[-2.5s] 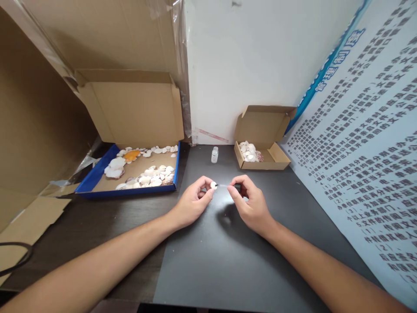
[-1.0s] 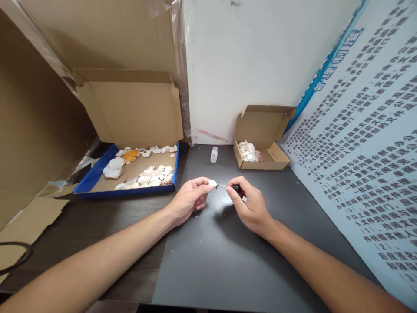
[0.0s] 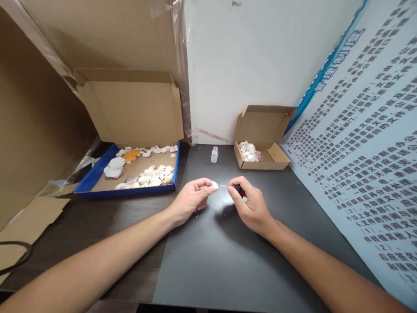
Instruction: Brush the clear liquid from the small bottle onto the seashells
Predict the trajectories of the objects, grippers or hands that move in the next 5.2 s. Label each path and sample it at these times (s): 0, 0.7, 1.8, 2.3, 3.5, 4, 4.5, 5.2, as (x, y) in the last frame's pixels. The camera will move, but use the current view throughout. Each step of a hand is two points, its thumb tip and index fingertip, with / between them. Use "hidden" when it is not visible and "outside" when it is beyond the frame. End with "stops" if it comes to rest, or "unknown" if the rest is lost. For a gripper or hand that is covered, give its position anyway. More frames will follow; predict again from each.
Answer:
left hand: (220, 186)/(214, 191) (219, 189)/(214, 191) (216, 188)/(212, 190) (213, 190)/(210, 191) (212, 191)/(208, 190) (212, 190)/(208, 191) (213, 187)/(209, 188) (213, 182)/(208, 186)
right hand: (229, 188)/(229, 193) (228, 191)/(229, 196) (230, 190)/(230, 194) (230, 191)/(228, 196) (228, 193)/(224, 196) stops

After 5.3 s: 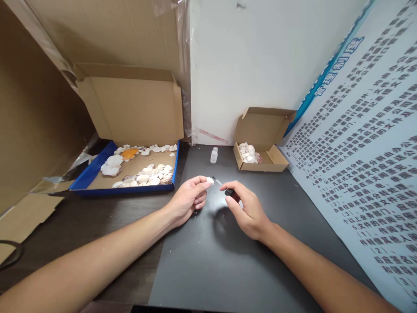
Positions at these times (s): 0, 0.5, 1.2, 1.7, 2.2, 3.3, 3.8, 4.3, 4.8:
small white seashell: (210, 181) (209, 180) (211, 183) (210, 183) (208, 185) (212, 193) stops
black bottle cap with brush: (225, 189) (228, 189) (225, 194) (225, 191) (219, 202) (227, 203) (228, 204) (228, 201) (228, 200)
left hand: (214, 182)/(208, 186) (214, 183)/(209, 185) (215, 185)/(209, 187) (214, 187)/(208, 188) (209, 189)/(207, 190) (217, 193)/(211, 197) (217, 198)/(211, 199) (215, 191)/(209, 195) (216, 191)/(209, 196)
right hand: (226, 197)/(219, 193) (229, 198)/(222, 197) (228, 200)/(221, 200) (227, 201)/(220, 201) (222, 211)/(214, 209) (228, 207)/(222, 212) (230, 207)/(226, 214) (228, 206)/(223, 212) (229, 206)/(224, 211)

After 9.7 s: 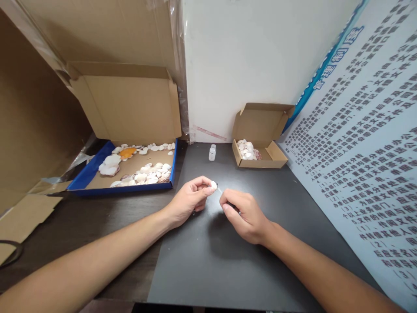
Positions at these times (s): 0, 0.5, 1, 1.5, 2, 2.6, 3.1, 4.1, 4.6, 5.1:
right hand: (225, 206)/(228, 215) (225, 206)/(229, 215) (226, 209)/(229, 217) (223, 207)/(225, 216) (222, 208)/(225, 218) (221, 205)/(221, 198) (227, 203)/(227, 207) (227, 201)/(226, 206) (228, 207)/(225, 212) (230, 204)/(225, 207)

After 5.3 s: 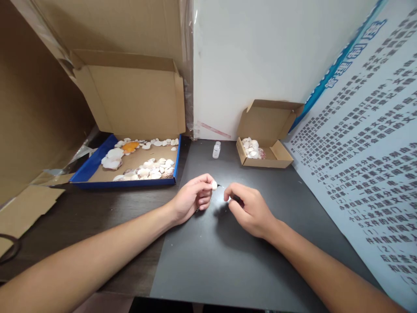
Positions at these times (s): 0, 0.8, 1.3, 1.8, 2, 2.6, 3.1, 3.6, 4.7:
left hand: (215, 188)/(210, 187) (216, 189)/(213, 189) (217, 188)/(214, 188) (219, 187)/(214, 189) (220, 188)/(214, 189) (218, 187)/(214, 189) (222, 187)/(215, 190) (224, 191)/(217, 194) (223, 193)/(217, 195)
right hand: (234, 202)/(228, 205) (233, 205)/(230, 210) (236, 202)/(233, 207) (235, 205)/(233, 210) (235, 203)/(231, 208) (235, 202)/(232, 207) (236, 200)/(233, 205) (239, 199)/(237, 205) (237, 203)/(235, 210)

